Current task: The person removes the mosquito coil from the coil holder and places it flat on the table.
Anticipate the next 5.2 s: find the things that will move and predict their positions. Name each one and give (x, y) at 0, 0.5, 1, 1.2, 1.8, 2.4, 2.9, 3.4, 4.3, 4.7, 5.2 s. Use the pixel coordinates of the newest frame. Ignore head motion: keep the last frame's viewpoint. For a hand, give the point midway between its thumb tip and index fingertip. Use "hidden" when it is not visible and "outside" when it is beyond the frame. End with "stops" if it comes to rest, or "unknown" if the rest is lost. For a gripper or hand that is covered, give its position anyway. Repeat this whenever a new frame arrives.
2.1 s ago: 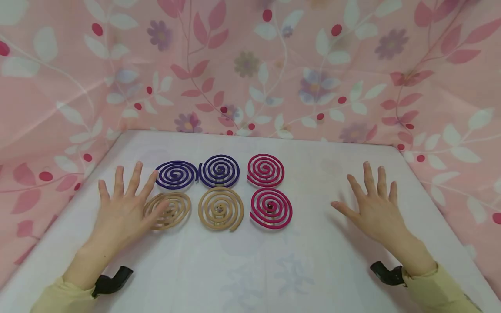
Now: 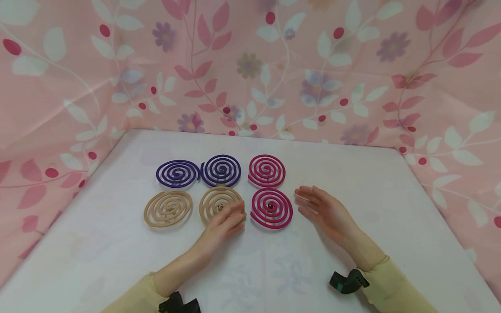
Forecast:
magenta mosquito coil: (272, 208) (272, 208) (272, 208) (271, 208) (271, 208) (272, 207) (273, 207) (282, 192) (300, 157) (303, 152) (314, 155)
left hand: (240, 210) (246, 213) (246, 214) (246, 214) (247, 213) (247, 212) (246, 209) (259, 190) (280, 155) (287, 153) (297, 156)
right hand: (304, 189) (300, 192) (298, 195) (297, 196) (297, 196) (297, 195) (296, 201) (305, 189) (319, 154) (322, 151) (334, 155)

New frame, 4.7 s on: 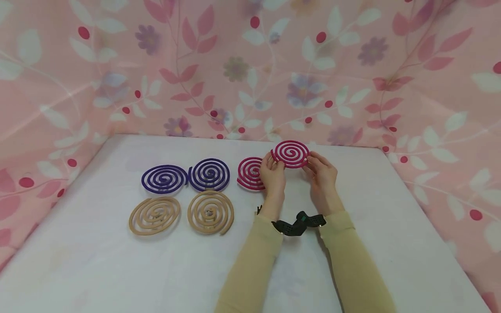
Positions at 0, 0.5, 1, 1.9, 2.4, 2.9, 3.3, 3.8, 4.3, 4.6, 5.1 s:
magenta mosquito coil: (291, 154) (302, 156) (303, 159) stops
left hand: (276, 155) (285, 157) (285, 159) (285, 162) (286, 162) (286, 161) (286, 162) (287, 161) (287, 151) (265, 131) (238, 137)
right hand: (309, 152) (321, 156) (321, 159) (320, 162) (318, 164) (317, 164) (316, 164) (317, 164) (319, 149) (324, 131) (327, 124)

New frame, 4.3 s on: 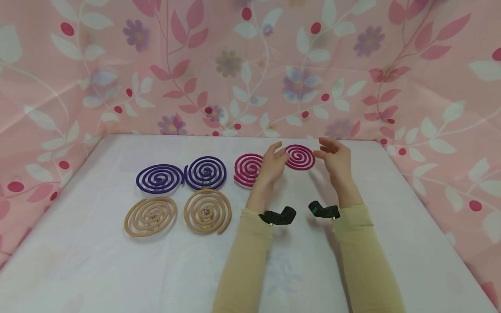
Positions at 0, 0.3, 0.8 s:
left hand: (284, 147) (260, 127) (233, 134)
right hand: (316, 144) (321, 126) (323, 119)

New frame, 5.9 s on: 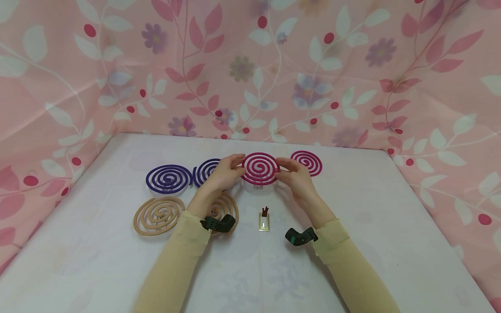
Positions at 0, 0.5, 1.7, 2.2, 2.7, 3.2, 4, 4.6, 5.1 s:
magenta mosquito coil: (261, 169) (265, 160) (266, 156) (270, 156) (279, 161) (290, 168) (313, 183) (314, 189) (313, 188)
left hand: (244, 162) (244, 154) (244, 150) (249, 152) (258, 157) (270, 164) (294, 179) (300, 185) (299, 187)
right hand: (275, 166) (282, 159) (286, 155) (290, 153) (297, 156) (307, 163) (330, 177) (330, 182) (329, 184)

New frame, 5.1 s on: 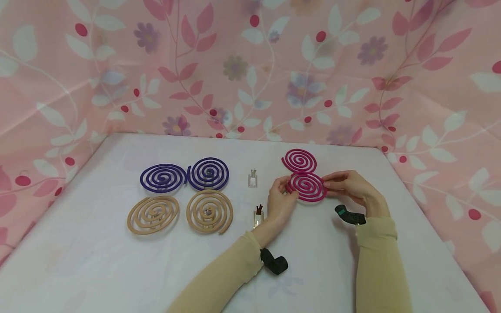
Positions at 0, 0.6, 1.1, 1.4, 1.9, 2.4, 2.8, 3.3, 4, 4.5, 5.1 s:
left hand: (293, 185) (294, 187) (293, 185) (293, 185) (295, 185) (294, 185) (291, 181) (285, 158) (209, 178) (184, 194) (186, 198)
right hand: (324, 182) (324, 182) (323, 180) (323, 178) (323, 177) (323, 177) (323, 173) (324, 147) (264, 158) (244, 174) (234, 186)

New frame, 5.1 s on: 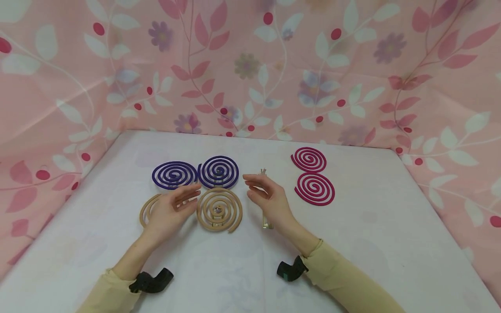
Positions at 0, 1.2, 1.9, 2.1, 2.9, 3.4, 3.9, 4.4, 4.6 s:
beige mosquito coil: (219, 210) (219, 210) (219, 210) (219, 210) (220, 208) (223, 203) (245, 204) (277, 206) (289, 208)
left hand: (197, 196) (199, 202) (199, 201) (199, 201) (199, 199) (202, 195) (223, 200) (255, 200) (267, 201)
right hand: (244, 185) (237, 205) (236, 205) (236, 204) (237, 201) (241, 198) (265, 202) (297, 205) (310, 206)

